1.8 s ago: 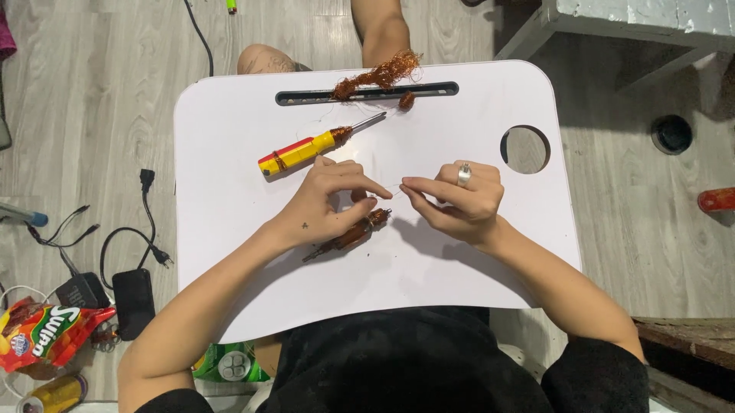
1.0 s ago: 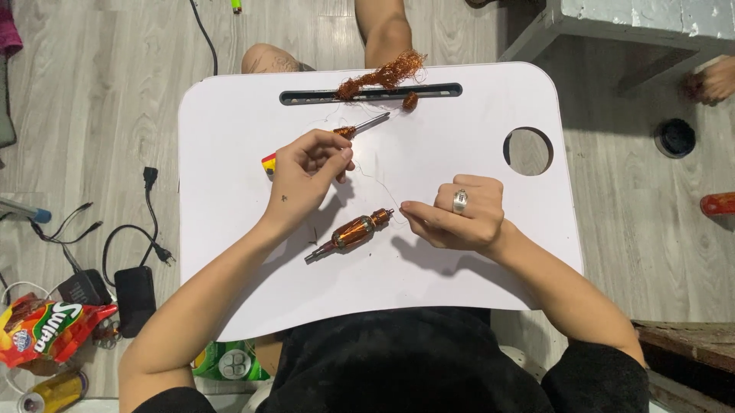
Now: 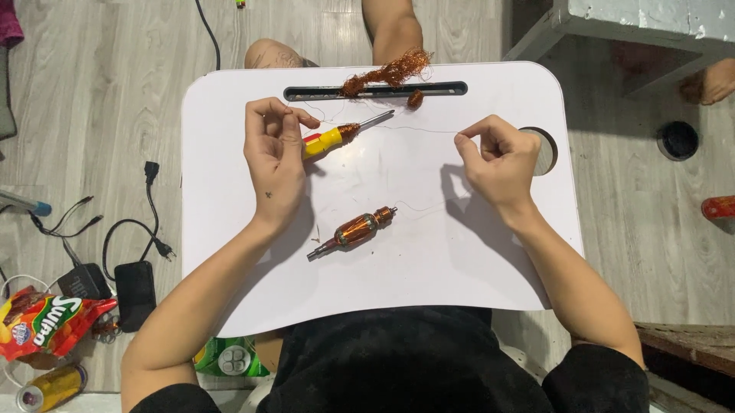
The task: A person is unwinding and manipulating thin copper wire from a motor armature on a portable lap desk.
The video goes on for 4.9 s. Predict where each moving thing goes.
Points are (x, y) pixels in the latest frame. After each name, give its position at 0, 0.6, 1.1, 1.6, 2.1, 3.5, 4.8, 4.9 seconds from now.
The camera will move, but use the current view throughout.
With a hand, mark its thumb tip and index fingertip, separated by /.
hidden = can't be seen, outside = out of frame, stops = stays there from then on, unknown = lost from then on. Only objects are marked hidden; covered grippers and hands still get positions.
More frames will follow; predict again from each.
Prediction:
thin copper wire strand: (393, 126) (394, 166) (393, 186) (396, 182) (397, 192) (397, 192) (402, 159) (401, 157)
left hand: (287, 114)/(291, 112) (343, 148)/(346, 144) (385, 192)/(387, 184) (382, 186)/(388, 177) (390, 191)/(389, 187) (391, 198)/(394, 198) (362, 164)/(372, 151) (358, 162)/(369, 145)
right hand: (462, 139)/(462, 137) (423, 175)/(411, 133) (410, 184)/(400, 187) (413, 179)/(409, 181) (409, 191)/(406, 192) (405, 189)/(405, 190) (440, 151)/(434, 156) (440, 149)/(435, 154)

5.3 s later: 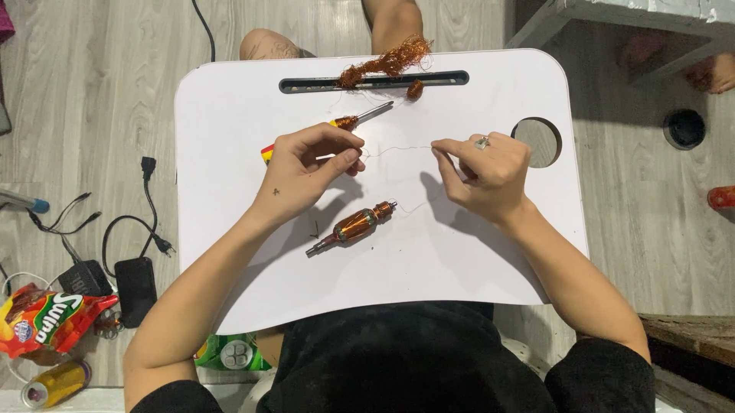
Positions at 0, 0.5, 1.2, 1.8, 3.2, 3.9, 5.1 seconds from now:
thin copper wire strand: (399, 148) (383, 177) (389, 172) (387, 179) (386, 172) (392, 178) (401, 187)
left hand: (354, 154)/(363, 142) (374, 180)/(379, 166) (377, 184)/(381, 156) (385, 189)/(387, 158) (373, 162)/(379, 161) (384, 182)/(390, 172) (377, 183)/(389, 184)
right hand: (439, 143)/(436, 147) (400, 174)/(392, 175) (400, 181)/(397, 180) (398, 179)/(393, 180) (403, 170)/(401, 176) (394, 184)/(393, 182) (418, 196)/(413, 200)

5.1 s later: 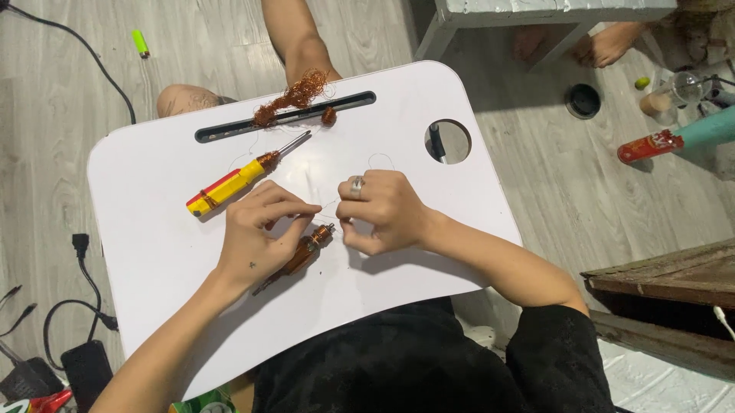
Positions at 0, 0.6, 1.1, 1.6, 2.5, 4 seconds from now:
thin copper wire strand: (328, 210) (325, 200) (321, 201) (332, 209) (333, 207) (320, 188)
left hand: (306, 211)/(316, 210) (315, 220)/(318, 203) (317, 221)/(319, 208) (309, 210)/(311, 205) (306, 208)/(307, 205) (314, 214)/(308, 196)
right hand: (345, 215)/(342, 220) (334, 194)/(346, 194) (332, 197)/(341, 199) (354, 222)/(365, 225) (342, 217)/(373, 215) (339, 210)/(327, 178)

